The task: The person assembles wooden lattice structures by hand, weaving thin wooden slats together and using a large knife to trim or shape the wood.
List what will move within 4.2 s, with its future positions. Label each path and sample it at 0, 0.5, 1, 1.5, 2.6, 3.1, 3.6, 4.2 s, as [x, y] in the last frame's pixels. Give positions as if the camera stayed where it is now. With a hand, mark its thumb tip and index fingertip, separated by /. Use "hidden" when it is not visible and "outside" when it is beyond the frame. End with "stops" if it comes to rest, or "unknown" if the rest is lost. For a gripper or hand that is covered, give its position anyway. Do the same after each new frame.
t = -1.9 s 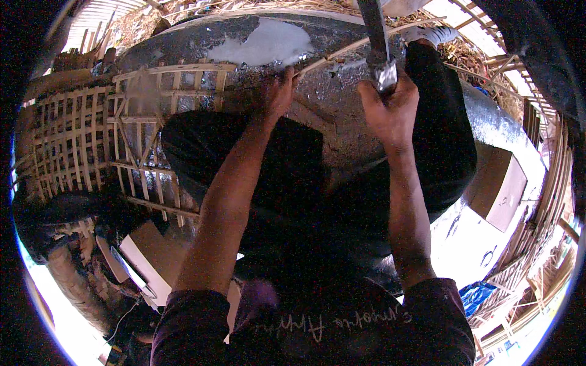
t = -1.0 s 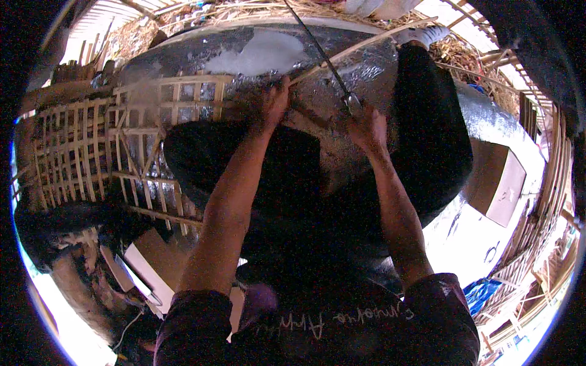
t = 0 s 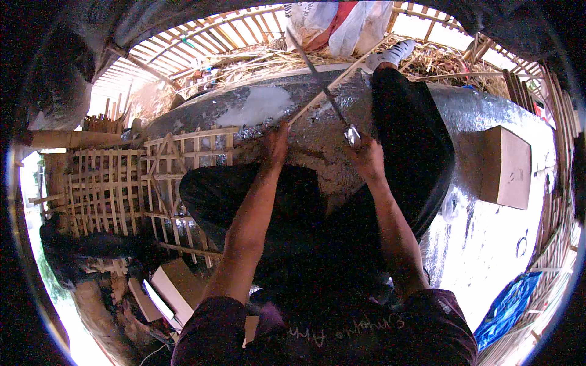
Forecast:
large machete knife: [328, 93] [317, 101] [317, 94] [323, 70] [352, 47] [353, 47] [352, 63] [337, 67]
thin bamboo slat: [311, 103] [318, 99] [319, 97] [323, 90] [323, 65] [325, 64] [328, 63] [330, 77]
left hand: [284, 123]/[285, 126] [291, 125]/[287, 119] [289, 118]/[288, 111] [292, 116]/[294, 104] [295, 92]/[295, 78] [294, 90]/[295, 77] [291, 90]/[295, 80] [299, 95]/[304, 81]
right hand: [348, 146]/[354, 136] [337, 148]/[345, 137] [339, 141]/[347, 129] [342, 125]/[351, 117] [353, 92]/[360, 82] [350, 96]/[361, 84] [350, 103]/[359, 92] [354, 114]/[366, 109]

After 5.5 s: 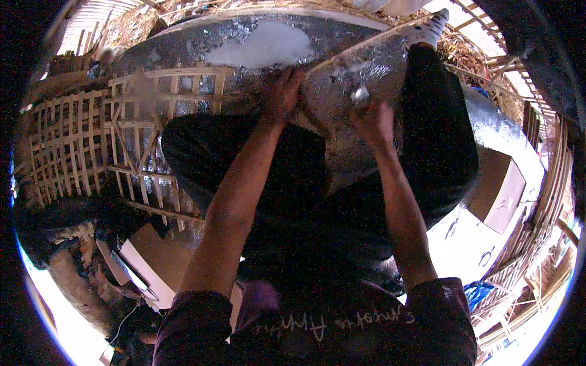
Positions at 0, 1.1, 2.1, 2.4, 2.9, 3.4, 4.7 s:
large machete knife: [346, 62] [334, 65] [294, 35] [310, 57] [304, 55] [282, 50] [337, 48]
thin bamboo slat: [328, 60] [327, 73] [276, 50] [277, 48] [277, 47] [276, 52] [250, 70]
left hand: [299, 84]/[301, 73] [298, 85]/[300, 76] [252, 69]/[252, 57] [250, 71]/[249, 62] [242, 78]/[247, 61] [248, 76]/[250, 60] [237, 78]/[240, 67]
right hand: [350, 98]/[360, 90] [361, 112]/[368, 105] [314, 88]/[326, 78] [305, 89]/[314, 79] [307, 92]/[317, 80] [309, 93]/[319, 85] [333, 97]/[337, 96]

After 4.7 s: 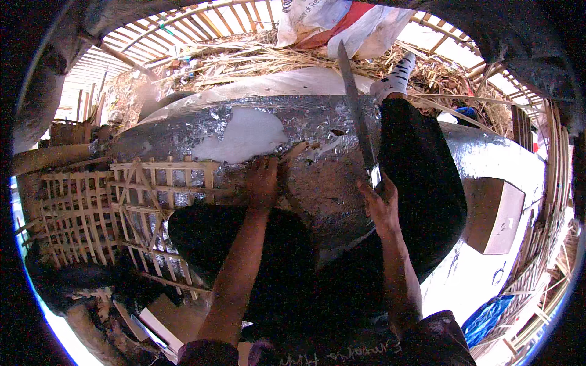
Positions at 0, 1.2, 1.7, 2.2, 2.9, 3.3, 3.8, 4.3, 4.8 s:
large machete knife: [359, 124] [273, 162] [276, 171] stops
thin bamboo slat: [284, 159] [94, 55] [214, 240] [330, 158] [453, 259] stops
flat bamboo slat: hidden hidden hidden hidden hidden hidden [346, 76] [341, 70] [331, 86]
left hand: [273, 171]/[274, 161] [95, 83]/[87, 78] unknown
right hand: [360, 182]/[365, 177] [315, 197]/[319, 181] [328, 266]/[351, 239] [397, 287]/[404, 279] [469, 255]/[475, 252] [451, 146]/[456, 136] [358, 85]/[361, 78] [356, 81]/[358, 83] [414, 151]/[409, 139]

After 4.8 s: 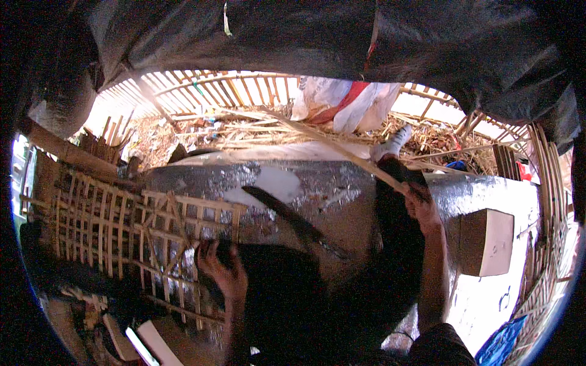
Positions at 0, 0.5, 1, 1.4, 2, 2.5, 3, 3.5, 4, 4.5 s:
flat bamboo slat: [343, 153] [306, 246] [276, 253] [282, 255] [277, 258] [248, 255] [292, 219] [297, 199] [286, 209] [312, 187]
woven bamboo lattice panel: [181, 242] [181, 242] [181, 242] [181, 242] [181, 242] [181, 242] [182, 244] [181, 236] [194, 232] [180, 172]
left hand: [232, 251]/[215, 243] [288, 256]/[276, 242] [252, 262]/[243, 249] [236, 259]/[231, 242] [238, 264]/[234, 248] [223, 269]/[216, 258] [202, 268]/[183, 257] [232, 292]/[218, 286] [231, 288]/[220, 284] [216, 238]/[206, 241]
right hand: [406, 198]/[402, 190] [409, 239]/[404, 239] [392, 239]/[387, 245] [385, 242]/[378, 256] [372, 239]/[373, 252] [354, 203]/[359, 162] [358, 252]/[361, 239] [362, 243]/[364, 235] [360, 248]/[359, 244] [410, 248]/[412, 240]

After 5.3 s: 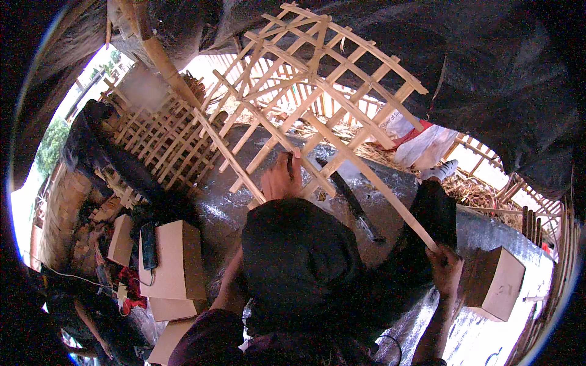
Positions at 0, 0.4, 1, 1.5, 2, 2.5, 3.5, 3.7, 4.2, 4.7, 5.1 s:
flat bamboo slat: [375, 179] [362, 168] [354, 180] [357, 184] [365, 179] [367, 179] [417, 86] [411, 132] [344, 222] [338, 246] [319, 251]
woven bamboo lattice panel: [288, 99] [293, 97] [299, 105] [300, 105] [304, 109] [306, 113] [339, 26] [336, 67] [295, 165] [291, 185] [290, 188]
left hand: [296, 156]/[289, 162] [301, 167]/[292, 168] [302, 172]/[292, 171] [301, 175]/[291, 173] [307, 178]/[297, 176] [311, 179]/[301, 178] [352, 86]/[345, 87] [358, 149]/[346, 146] [298, 219]/[293, 217] [291, 243]/[284, 236] [280, 194]/[273, 179]
right hand: [430, 253]/[436, 249] [411, 242]/[415, 237] [407, 255]/[412, 248] [405, 263]/[405, 258] [401, 264]/[401, 262] [400, 252]/[402, 254] [457, 185]/[455, 187] [454, 215]/[455, 221] [389, 281]/[393, 286] [387, 300]/[389, 305] [377, 301]/[377, 307]

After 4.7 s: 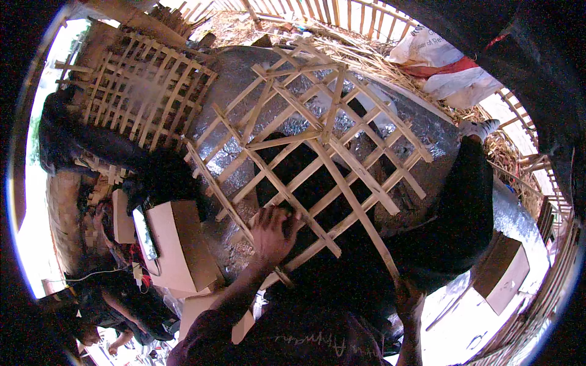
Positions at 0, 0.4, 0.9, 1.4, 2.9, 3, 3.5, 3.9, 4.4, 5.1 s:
flat bamboo slat: [357, 208] [334, 214] [348, 212] [346, 209] [344, 200] [341, 206] [348, 194] [347, 195] [348, 202] [337, 218]
woven bamboo lattice panel: [298, 151] [295, 154] [297, 153] [301, 150] [300, 150] [299, 149] [296, 149] [292, 145] [284, 147] [300, 164]
left hand: [300, 222]/[291, 211] [283, 155]/[273, 134] [291, 149]/[279, 132] [291, 146]/[279, 134] [282, 145]/[273, 131] [282, 144]/[273, 129] [280, 145]/[270, 131] [276, 142]/[265, 129] [273, 142]/[260, 129] [289, 140]/[276, 134]
right hand: [402, 283]/[403, 288] [391, 284]/[391, 289] [389, 290]/[391, 291] [390, 291]/[390, 289] [390, 272]/[390, 276] [383, 273]/[383, 276] [397, 260]/[402, 260] [393, 258]/[401, 253] [392, 262]/[388, 269] [375, 303]/[372, 289]

